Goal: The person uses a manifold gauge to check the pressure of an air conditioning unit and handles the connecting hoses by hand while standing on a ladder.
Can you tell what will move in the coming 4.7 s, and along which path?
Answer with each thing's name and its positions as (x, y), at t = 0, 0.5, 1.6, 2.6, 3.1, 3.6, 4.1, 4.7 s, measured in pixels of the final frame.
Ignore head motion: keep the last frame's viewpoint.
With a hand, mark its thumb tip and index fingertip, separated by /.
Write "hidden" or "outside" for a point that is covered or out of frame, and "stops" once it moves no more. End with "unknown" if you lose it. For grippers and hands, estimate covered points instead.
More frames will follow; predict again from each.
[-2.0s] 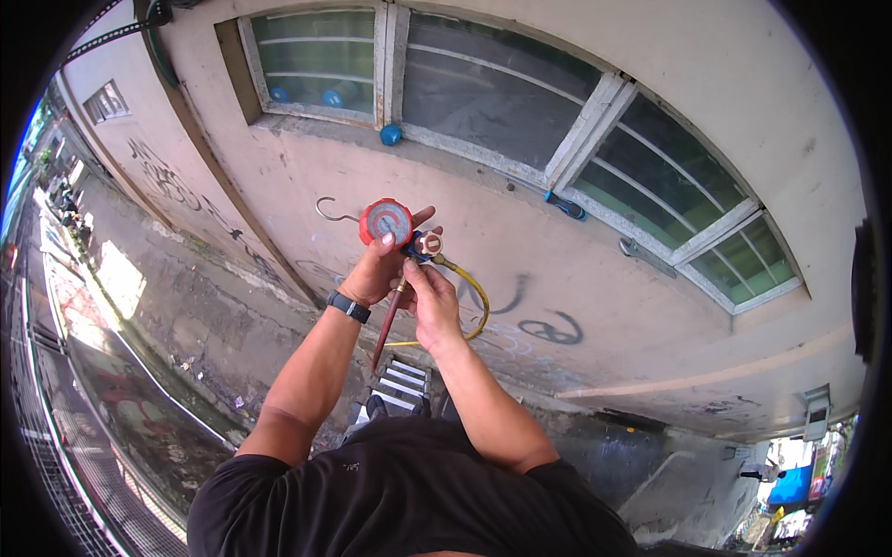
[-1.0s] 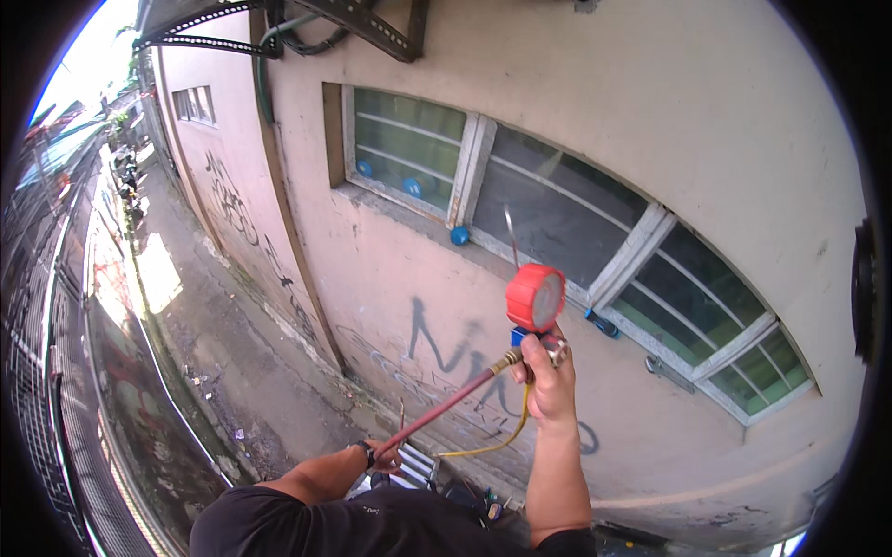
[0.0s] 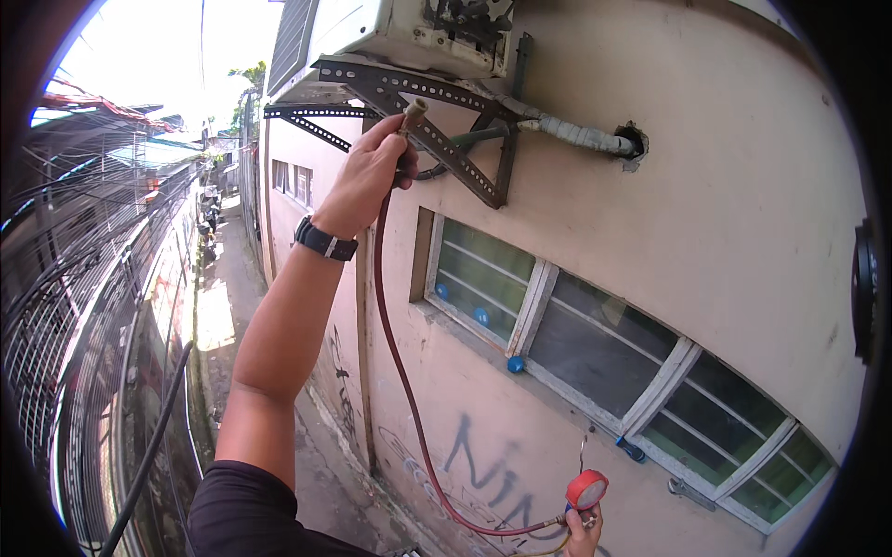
red manifold gauge with hook and yellow hose: (587, 493) (578, 490) (565, 403) (569, 400) (560, 401) stops
red charging hose: (408, 390) (359, 333) (423, 371) (452, 364) (464, 347) (458, 336) (450, 335) (455, 339)
left hand: (402, 138)/(418, 131) (440, 24)/(423, 20) (448, 32)/(426, 23) (452, 33)/(436, 28) (456, 32)/(432, 28) (455, 29)/(434, 18) (451, 30)/(424, 27) (451, 31)/(427, 23)
right hand: (569, 514)/(583, 493) (564, 509)/(575, 480) (559, 421)/(562, 406) (565, 418)/(568, 406) (557, 419)/(561, 407) stops

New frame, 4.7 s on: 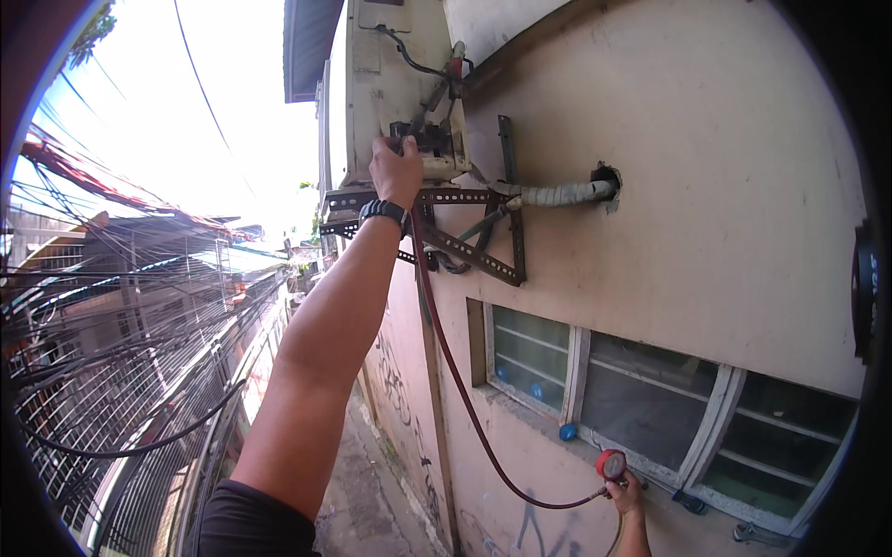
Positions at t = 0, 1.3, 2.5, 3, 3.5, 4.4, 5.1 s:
red charging hose: (468, 404) (458, 396) (454, 392) (453, 388) (463, 387) (462, 389) (457, 381)

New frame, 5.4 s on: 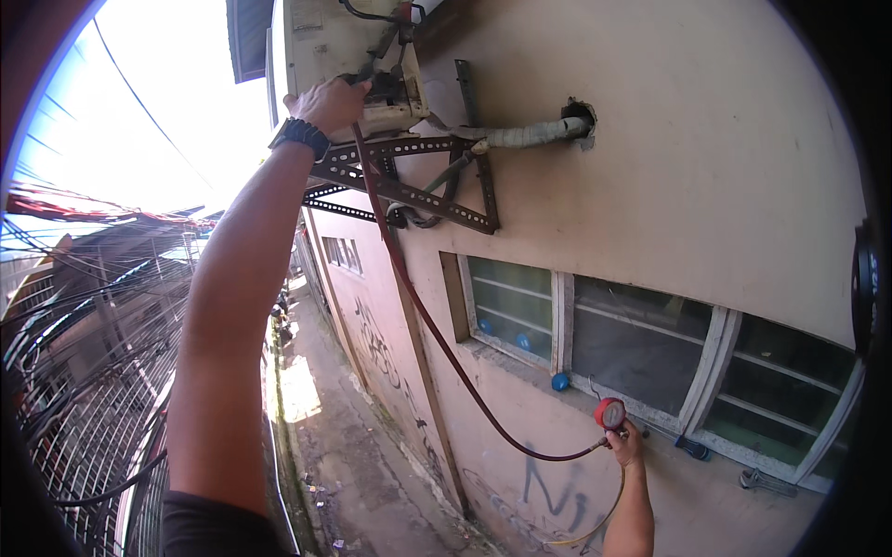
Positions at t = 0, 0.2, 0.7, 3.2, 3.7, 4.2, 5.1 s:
red manifold gauge with hook and yellow hose: (610, 415) (609, 415) (609, 415) (599, 445) (562, 478) (581, 500) (593, 498)
red charging hose: (443, 344) (445, 348) (446, 352) hidden hidden (426, 453) (424, 387)
left hand: (366, 96)/(342, 109) (366, 84)/(344, 95) (364, 82)/(345, 86) unknown
right hand: (608, 432)/(609, 421) (608, 433)/(609, 420) (608, 432)/(609, 420) (589, 467)/(601, 456) (551, 503)/(566, 494) (564, 517)/(576, 504) (581, 518)/(590, 505)

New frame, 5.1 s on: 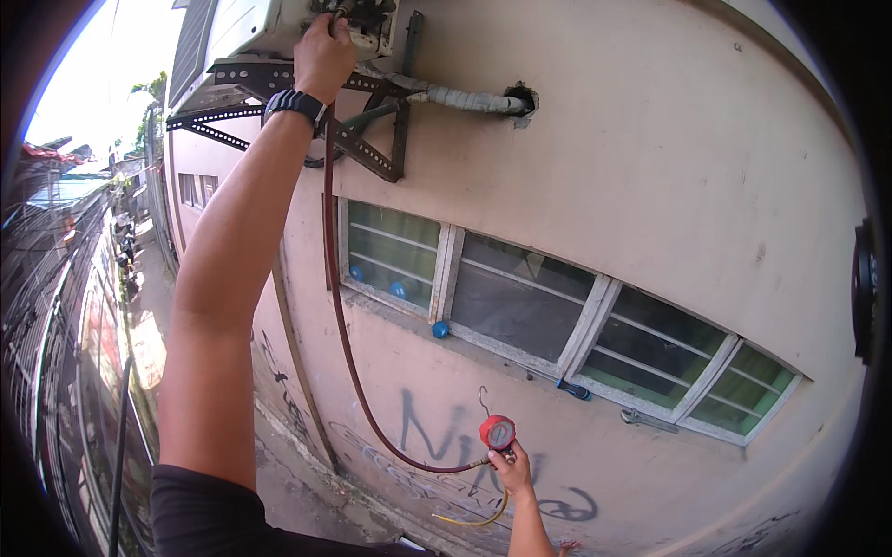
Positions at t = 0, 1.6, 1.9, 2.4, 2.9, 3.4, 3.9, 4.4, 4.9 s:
red manifold gauge with hook and yellow hose: (498, 434) (467, 397) (475, 302) (308, 197) (278, 171) (300, 185) (317, 174) stops
red charging hose: (344, 334) (292, 333) (226, 258) (154, 200) (185, 165) (201, 191) (232, 200) (231, 204) (227, 207)
left hand: (345, 18)/(331, 18) (352, 29)/(333, 22) (418, 271)/(382, 240) (331, 168)/(299, 163) (303, 145)/(275, 138) (316, 152)/(298, 148) (299, 137)/(306, 139) stops
right hand: (491, 453)/(495, 441) (463, 418)/(466, 405) (467, 337)/(480, 309) (386, 85)/(380, 57) (352, 12)/(342, 2) (360, 12)/(346, 3) (312, 235)/(344, 209) (349, 233)/(326, 212) (336, 247)/(343, 213)

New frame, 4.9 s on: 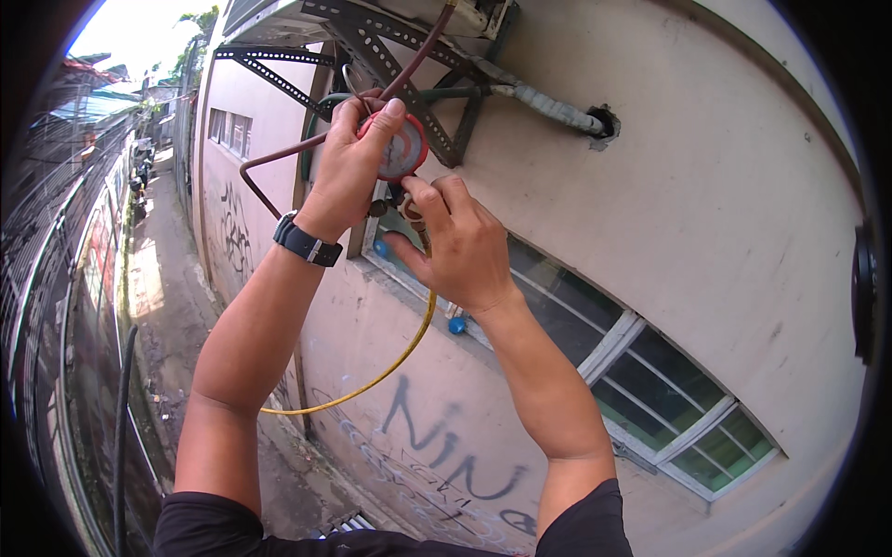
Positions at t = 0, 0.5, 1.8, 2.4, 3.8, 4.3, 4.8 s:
red manifold gauge with hook and yellow hose: (399, 150) (393, 154) (390, 160) (350, 119) hidden (337, 422) (337, 422)
red charging hose: (283, 153) (286, 159) (285, 163) (246, 126) (373, 243) (397, 204) (366, 218)
left hand: (394, 104)/(394, 107) (397, 106)/(396, 107) (403, 113)/(403, 120) (377, 94)/(350, 69) (409, 464)/(417, 445) outside (459, 17)/(447, 9)
right hand: (402, 228)/(422, 195) (404, 226)/(421, 195) (401, 234)/(424, 202) (430, 155)/(447, 131) outside outside outside

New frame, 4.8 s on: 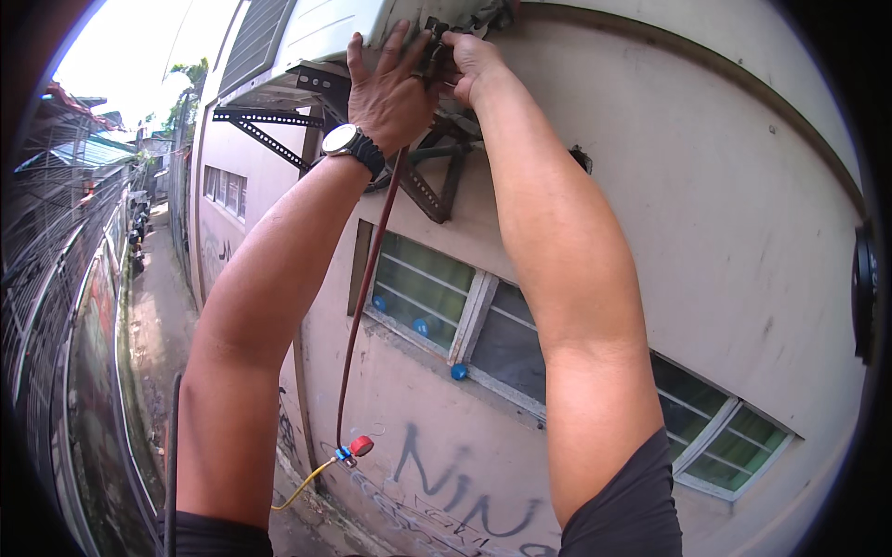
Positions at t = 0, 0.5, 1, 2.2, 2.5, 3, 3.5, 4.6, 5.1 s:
red charging hose: (368, 278) (355, 283) (404, 295) (375, 271) (364, 283) (374, 278) (411, 271) (362, 287) (391, 277)
left hand: (436, 86)/(425, 78) (435, 81)/(432, 38) (435, 75)/(426, 53) (437, 60)/(426, 33) (435, 62)/(424, 36) (434, 67)/(424, 52) stops

